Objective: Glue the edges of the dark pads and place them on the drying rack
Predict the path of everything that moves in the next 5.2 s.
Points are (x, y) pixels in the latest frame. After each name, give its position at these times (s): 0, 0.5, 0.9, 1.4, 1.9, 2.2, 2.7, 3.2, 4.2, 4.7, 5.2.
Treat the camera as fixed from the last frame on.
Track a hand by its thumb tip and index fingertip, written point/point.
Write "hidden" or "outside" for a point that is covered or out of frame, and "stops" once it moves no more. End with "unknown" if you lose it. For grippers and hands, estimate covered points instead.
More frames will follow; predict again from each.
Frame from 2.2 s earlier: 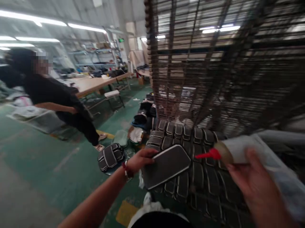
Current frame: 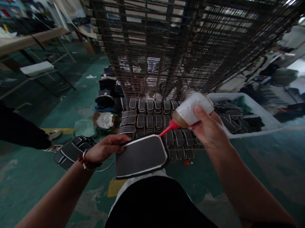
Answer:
glue bottle with red nozzle: (191, 111) (192, 113) (194, 119) (194, 116) (191, 118) (195, 116) (193, 114) (187, 120) (181, 130) (186, 129) (182, 131)
dark pad with white edging: (141, 156) (141, 155) (140, 151) (141, 150) (141, 149) (142, 140) (146, 140) (145, 139) (139, 134) (142, 130) (141, 129)
left hand: (126, 151)/(132, 145) (126, 149)/(131, 142) (125, 145)/(131, 138) (128, 145)/(133, 138) (127, 143)/(132, 136) (130, 139)/(132, 132) (136, 140)/(136, 132) (137, 137)/(136, 130) (132, 132)/(132, 127) (133, 134)/(133, 129) (132, 133)/(129, 131)
right hand: (196, 105)/(193, 105) (197, 108)/(195, 107) (200, 113)/(196, 116) (198, 111)/(194, 113) (196, 113)/(192, 113) (201, 111)/(197, 112) (198, 109)/(196, 111) (190, 117)/(189, 116) (183, 128)/(183, 126) (188, 129)/(192, 120) (184, 131)/(187, 121)

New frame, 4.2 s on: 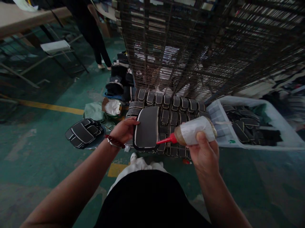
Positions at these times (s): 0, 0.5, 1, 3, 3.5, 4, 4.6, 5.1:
glue bottle with red nozzle: (194, 132) (201, 132) (195, 133) hidden (177, 128) (176, 131) (230, 106) (223, 109)
dark pad with white edging: (147, 128) (150, 124) (149, 122) hidden (156, 125) (156, 131) stops
right hand: (198, 131)/(197, 128) (204, 132)/(209, 123) (198, 134)/(203, 123) unknown

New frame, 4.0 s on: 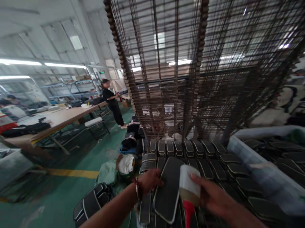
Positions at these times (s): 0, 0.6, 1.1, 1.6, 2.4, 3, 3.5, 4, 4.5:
glue bottle with red nozzle: (190, 186) (221, 151) (219, 154) (220, 159) (214, 173) (207, 186) (207, 194) (202, 180) (198, 165)
dark pad with white edging: (169, 189) (169, 191) (169, 190) (168, 192) (169, 193) (167, 193) (162, 187) (167, 182) (178, 190)
left hand: (165, 186)/(163, 176) (160, 194)/(160, 179) (160, 194)/(162, 186) (160, 195)/(161, 187) (162, 193)/(162, 183) (162, 188)/(162, 180) (158, 183)/(158, 176) (162, 181)/(161, 175) (173, 190)/(174, 180)
right hand: (187, 175)/(184, 177) (225, 147)/(223, 146) (220, 150)/(221, 150) (223, 154)/(223, 154) (216, 168)/(217, 167) (209, 185)/(211, 181) (208, 196)/(210, 181) (206, 174)/(202, 175) (197, 164)/(203, 162)

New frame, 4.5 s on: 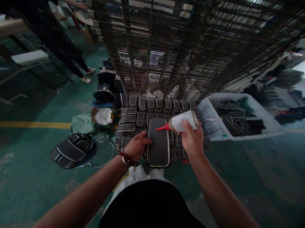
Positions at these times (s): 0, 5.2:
glue bottle with red nozzle: (183, 122) (199, 155)
dark pad with white edging: (71, 151) (90, 129)
left hand: (154, 143)/(156, 135) (89, 134)/(95, 133)
right hand: (185, 122)/(188, 120) (204, 151)/(200, 151)

